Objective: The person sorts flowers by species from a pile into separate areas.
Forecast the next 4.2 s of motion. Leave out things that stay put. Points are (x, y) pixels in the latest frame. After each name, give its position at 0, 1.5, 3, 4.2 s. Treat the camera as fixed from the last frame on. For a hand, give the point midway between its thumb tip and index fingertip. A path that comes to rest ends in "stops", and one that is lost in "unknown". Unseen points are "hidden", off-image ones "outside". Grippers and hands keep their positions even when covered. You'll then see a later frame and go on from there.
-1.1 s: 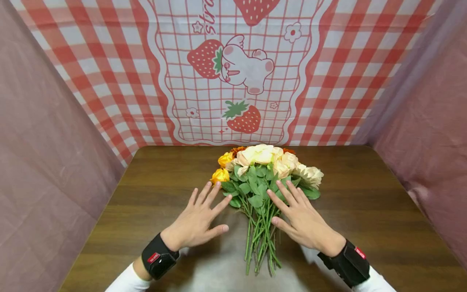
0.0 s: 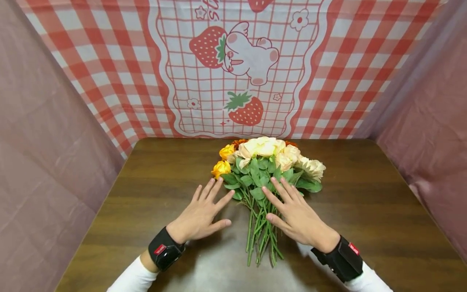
pile of mixed flowers: (262, 178) (263, 177) (233, 175) (202, 174)
cream sunflower with broad leaves: (300, 169) (300, 169) (268, 167) (232, 165)
white rose: (309, 176) (310, 177) (279, 172) (245, 169)
left hand: (236, 206) (295, 210) (263, 204) (233, 200)
right hand: (270, 202) (281, 198) (274, 205) (270, 207)

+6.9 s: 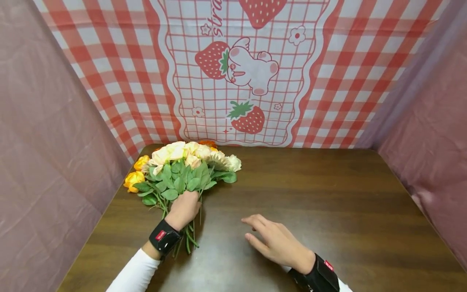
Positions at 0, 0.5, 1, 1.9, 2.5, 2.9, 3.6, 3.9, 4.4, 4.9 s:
cream sunflower with broad leaves: (209, 169) (209, 168) (222, 166) (254, 188) (306, 159) (352, 156) (370, 185) (373, 190) (372, 189) (369, 184)
left hand: (203, 203) (209, 197) (220, 192) (260, 212) (251, 204) (249, 202) (244, 199) (241, 197) (237, 196) (197, 194)
right hand: (248, 228) (250, 227) (251, 225) (254, 224) (300, 190) (351, 185) (375, 205) (380, 208) (376, 199) (350, 180)

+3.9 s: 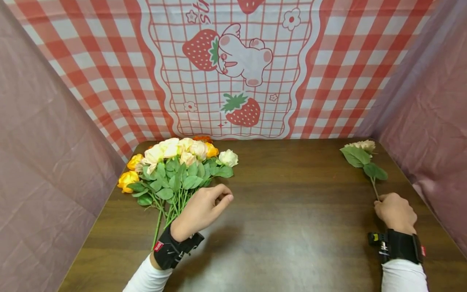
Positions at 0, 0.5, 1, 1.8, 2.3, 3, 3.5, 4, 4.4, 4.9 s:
small peach rose: hidden hidden (172, 164) (172, 165) (176, 162) (234, 160) (247, 170) (280, 170) (294, 182) (294, 181)
left hand: (237, 196) (233, 195) (192, 194) (186, 199) (182, 190) (236, 199) (253, 206) (225, 187) (215, 181) (209, 180)
right hand: (380, 200) (377, 191) (350, 174) (324, 179) (312, 184) (254, 203) (253, 212) (287, 202) (305, 208) (304, 209)

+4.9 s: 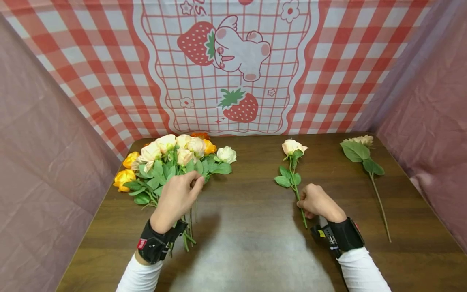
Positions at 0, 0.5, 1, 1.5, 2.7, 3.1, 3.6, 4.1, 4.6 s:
white rose: (212, 167) (212, 167) (212, 167) (211, 168) (206, 164) (196, 158) (206, 156) (235, 170) (241, 177)
left hand: (208, 179) (190, 180) (195, 192) (194, 191) (203, 183) (200, 177) (215, 181) (242, 199) (248, 202)
right hand: (303, 205) (300, 197) (290, 192) (285, 193) (280, 195) (279, 196) (270, 200) (248, 210) (250, 212)

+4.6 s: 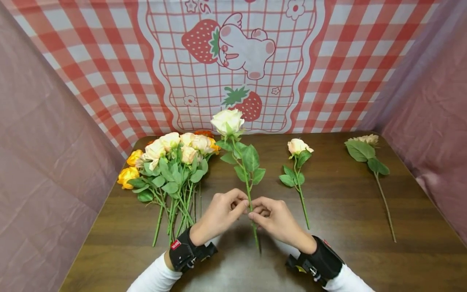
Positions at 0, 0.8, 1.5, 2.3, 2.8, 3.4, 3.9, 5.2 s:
white rose: (245, 176) (285, 180) (291, 181) (294, 183) stops
large pale peach rose with a loose petal: (196, 155) (196, 155) (196, 155) (196, 155) (196, 158) (200, 160) (203, 160) (233, 157)
left hand: (252, 201) (241, 195) (233, 196) (196, 193) (195, 197) (195, 195) (201, 187) (238, 195)
right hand: (254, 210) (290, 195) (293, 207) (285, 202) (282, 202) (279, 203) (277, 204) (258, 209)

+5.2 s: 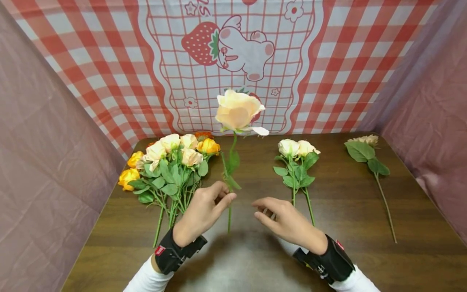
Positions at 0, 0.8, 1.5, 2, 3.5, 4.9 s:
large pale peach rose with a loose petal: (232, 158) (248, 176) (284, 162) (301, 176) stops
left hand: (237, 195) (255, 210) (254, 207) (254, 206) (195, 189) (182, 205)
right hand: (258, 210) (251, 225) (285, 205) (309, 212) (296, 196) (289, 201)

